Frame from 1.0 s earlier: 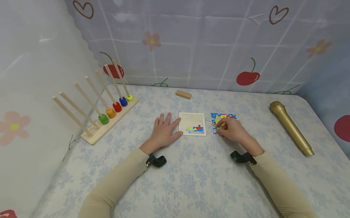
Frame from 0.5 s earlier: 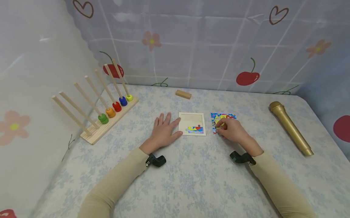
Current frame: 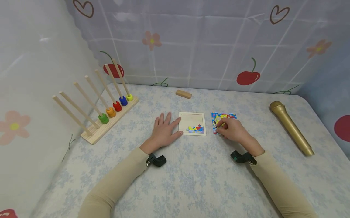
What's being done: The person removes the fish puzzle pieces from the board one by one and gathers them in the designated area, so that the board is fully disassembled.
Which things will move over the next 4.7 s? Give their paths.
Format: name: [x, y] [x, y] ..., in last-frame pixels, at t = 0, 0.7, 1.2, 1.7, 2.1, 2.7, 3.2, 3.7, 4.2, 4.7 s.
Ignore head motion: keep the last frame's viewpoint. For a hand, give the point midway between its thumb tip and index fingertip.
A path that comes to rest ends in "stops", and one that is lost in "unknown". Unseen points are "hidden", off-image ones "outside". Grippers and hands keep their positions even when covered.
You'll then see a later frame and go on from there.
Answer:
yellow and blue puzzle piece: [192, 128] [192, 128] [192, 128] [192, 128] [192, 128] [192, 128] [192, 128] [192, 128] [195, 127] [219, 124]
right hand: [219, 130] [212, 120] [194, 123] [192, 129] [192, 129] [193, 130] [193, 130] [193, 130] [197, 125] [220, 124]

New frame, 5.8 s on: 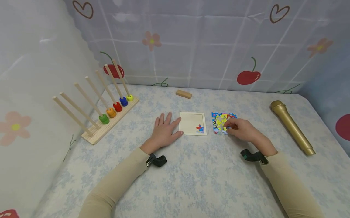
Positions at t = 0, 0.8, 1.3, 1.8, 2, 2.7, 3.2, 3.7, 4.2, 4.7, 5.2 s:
right hand: [227, 130] [228, 131] [228, 131] [228, 131] [229, 131] [226, 127] [205, 126] [200, 129] stops

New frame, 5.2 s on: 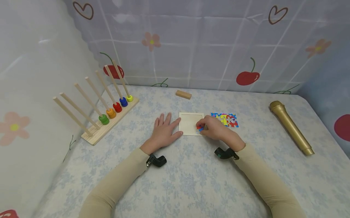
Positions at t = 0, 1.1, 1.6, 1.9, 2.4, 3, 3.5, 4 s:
red and blue puzzle piece: [200, 128] [201, 128] [205, 126] [221, 124] [234, 127] stops
right hand: [200, 130] [200, 131] [206, 126] [220, 125] [235, 127] [237, 129] stops

